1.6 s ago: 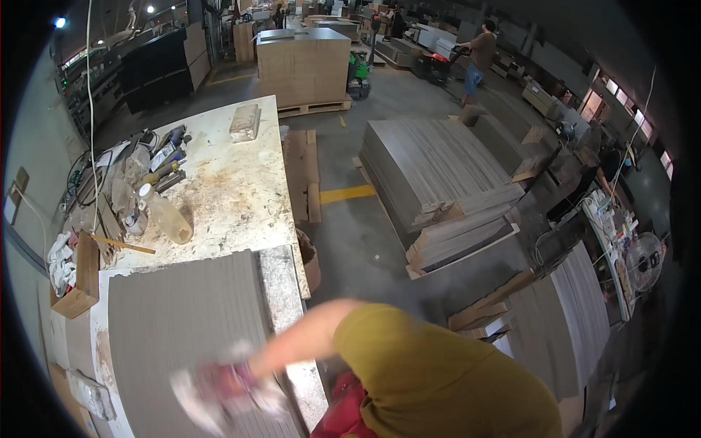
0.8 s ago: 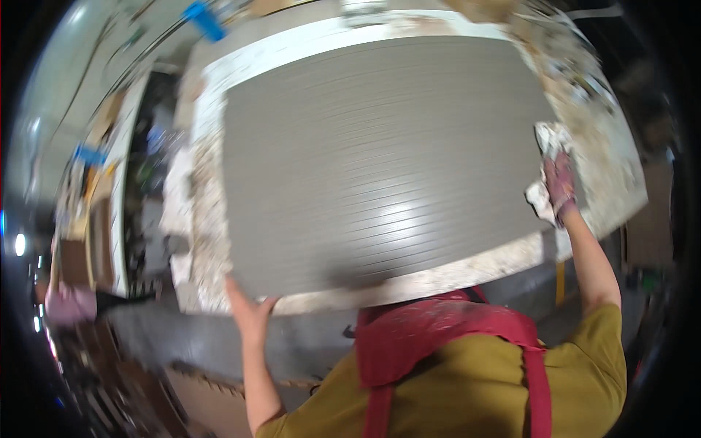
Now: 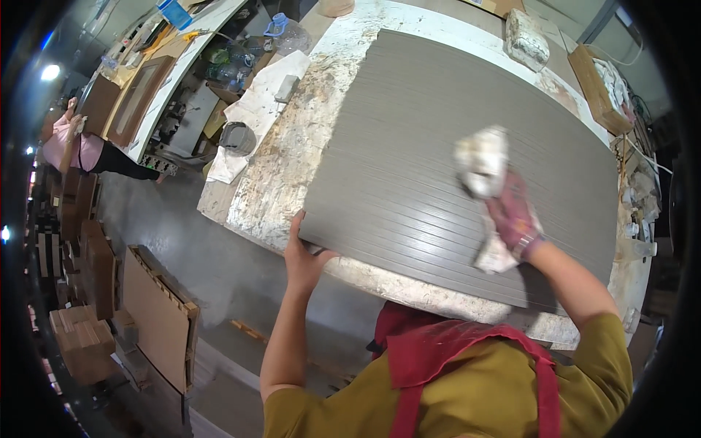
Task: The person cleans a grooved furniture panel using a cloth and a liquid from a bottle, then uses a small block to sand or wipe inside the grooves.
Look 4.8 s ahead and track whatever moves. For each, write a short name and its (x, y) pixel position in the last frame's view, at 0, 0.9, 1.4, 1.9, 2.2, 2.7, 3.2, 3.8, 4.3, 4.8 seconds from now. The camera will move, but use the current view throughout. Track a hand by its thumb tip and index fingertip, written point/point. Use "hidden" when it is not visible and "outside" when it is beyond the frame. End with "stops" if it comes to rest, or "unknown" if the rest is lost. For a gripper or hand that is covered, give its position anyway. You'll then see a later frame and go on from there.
stained white cloth: (490, 192) (366, 180) (515, 196) (537, 190) (599, 246) (593, 207) (606, 233) (609, 183) (595, 153) (595, 151)
left hand: (337, 252)/(303, 211) (283, 242)/(270, 210) (464, 129)/(457, 93) (470, 128)/(453, 99) (447, 119)/(446, 94) (448, 125)/(445, 98) (447, 127)/(448, 100) (448, 127)/(448, 99) (450, 131)/(446, 103) (515, 65)/(505, 54)
right hand: (483, 200)/(483, 170) (362, 192)/(351, 163) (545, 191)/(553, 182) (549, 195)/(558, 182) (602, 238)/(610, 236) (594, 203)/(597, 199) (615, 224)/(616, 221) (600, 178)/(603, 168) (586, 147)/(589, 137) (585, 146)/(587, 135)

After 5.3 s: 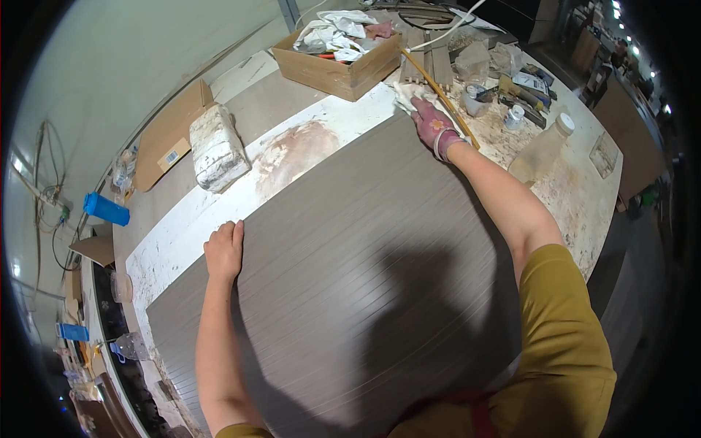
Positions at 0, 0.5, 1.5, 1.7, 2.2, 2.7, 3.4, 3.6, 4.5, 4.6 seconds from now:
stained white cloth: (414, 106) (325, 225) (166, 296) (136, 310) (148, 325) (166, 304) (156, 383) (162, 371) (170, 377) (181, 374)
left hand: (240, 224)/(234, 238) (297, 207)/(280, 185) (198, 270)/(186, 259) (152, 284)/(165, 279) (148, 314)/(144, 314) (183, 325)/(167, 313) (170, 383)/(166, 381) (179, 371)/(175, 369) (177, 370)/(176, 372) (198, 365)/(197, 365)
right hand: (415, 112)/(416, 101) (357, 135)/(344, 111) (372, 141)/(365, 127) (369, 140)/(364, 126) stops

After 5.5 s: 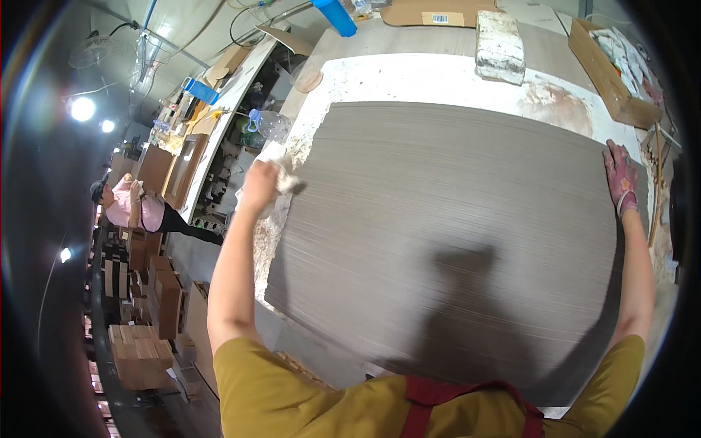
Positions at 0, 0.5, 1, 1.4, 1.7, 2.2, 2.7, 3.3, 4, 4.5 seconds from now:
stained white cloth: (274, 175) (332, 156) (344, 167) (301, 153) (278, 169) (329, 169) (391, 204) (298, 200) (281, 203) (301, 208)
left hand: (284, 166)/(285, 165) (328, 170)/(323, 164) (328, 175)/(329, 174) (308, 155)/(304, 153) (293, 175)/(290, 175) (336, 182)/(334, 182) (395, 228)/(395, 222) (314, 201)/(313, 200) (296, 199)/(297, 196) (312, 203)/(314, 200)
right hand: (610, 156)/(613, 145) (611, 157)/(614, 146) (612, 158)/(616, 145) (611, 158)/(615, 146) (610, 155)/(613, 144) (612, 157)/(615, 145) (526, 243)/(522, 207) (504, 263)/(503, 225) stops

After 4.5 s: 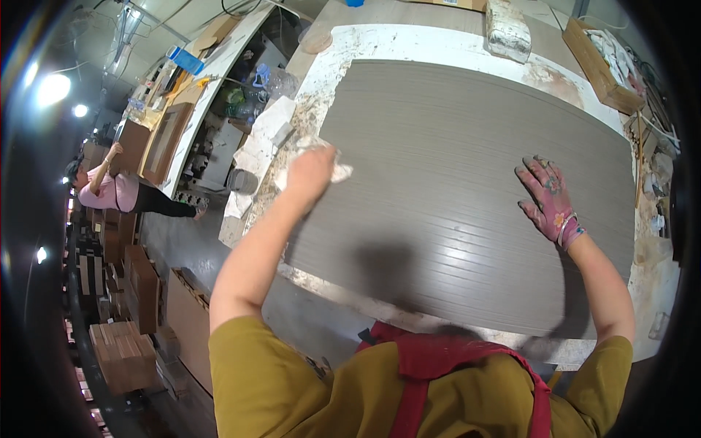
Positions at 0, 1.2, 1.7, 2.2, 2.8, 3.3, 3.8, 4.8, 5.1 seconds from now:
stained white cloth: (313, 164) (316, 181) (312, 189) (374, 205) (346, 206) (485, 219) (533, 184) (535, 194) (623, 227)
left hand: (326, 158)/(327, 156) (332, 183)/(330, 176) (328, 183)/(327, 179) (382, 215)/(385, 207) (367, 218)/(362, 209) (364, 224)/(358, 203) (272, 188)/(272, 192) (326, 199)/(315, 176) (325, 193)/(313, 170)
right hand: (524, 204)/(522, 171) (525, 202)/(524, 169) (524, 201)/(523, 168) (524, 200)/(523, 167) (527, 192)/(527, 164) (519, 211)/(512, 189) (531, 215)/(531, 186) (521, 238)/(526, 209) (606, 242)/(613, 226)

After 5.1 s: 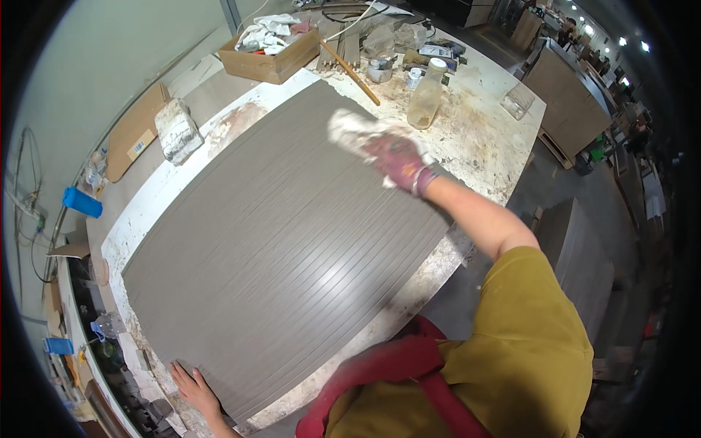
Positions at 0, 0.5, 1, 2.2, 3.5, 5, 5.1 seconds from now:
stained white cloth: (367, 140) (481, 139) (473, 135) stops
gray grooved panel of wood strips: (285, 246) (285, 246) (285, 246) (285, 246) (315, 278) (334, 287) (326, 292)
left hand: (193, 373)/(175, 366) (292, 357)/(258, 342) (316, 348)/(281, 329) (281, 278)/(271, 254) (310, 401)/(310, 400) (264, 361)/(247, 345) (238, 368)/(226, 353)
right hand: (371, 166)/(364, 149) (472, 118)/(471, 108) (412, 181)/(401, 153) (330, 127)/(324, 106) (379, 168)/(396, 158) (464, 261)/(478, 249) (452, 307)/(466, 290)

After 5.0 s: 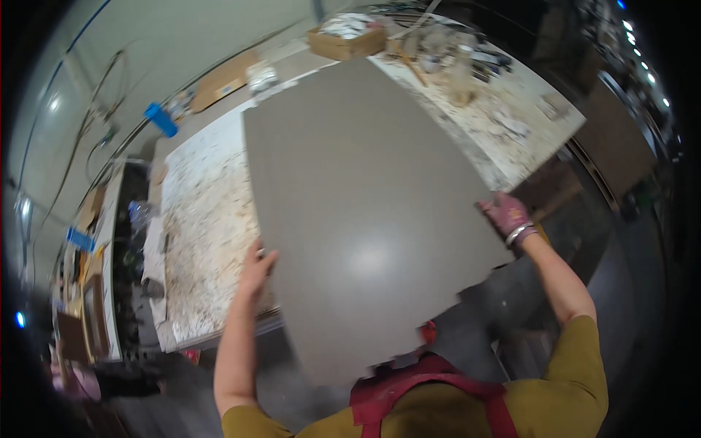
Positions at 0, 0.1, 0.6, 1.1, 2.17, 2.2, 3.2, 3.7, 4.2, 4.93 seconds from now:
gray grooved panel of wood strips: (361, 214) (355, 215) (298, 215) (297, 212) (322, 184) (319, 183) (305, 237) (312, 203) (329, 172) (306, 151)
left hand: (275, 252)/(267, 238) (248, 257)/(245, 244) (198, 246)/(181, 255) (207, 244)/(187, 253) (252, 162)/(237, 173) (254, 159)/(239, 169) (293, 331)/(307, 330) (220, 221)/(223, 219) (233, 169)/(226, 180) (277, 102)/(269, 106)
right hand: (481, 205)/(497, 206) (462, 238)/(480, 235) (379, 335)/(379, 333) (390, 293)/(387, 309) (429, 216)/(425, 235) (429, 216)/(427, 238) (421, 194)/(418, 214) (422, 205)/(418, 226) (412, 231)/(409, 247) (375, 238)/(366, 248)

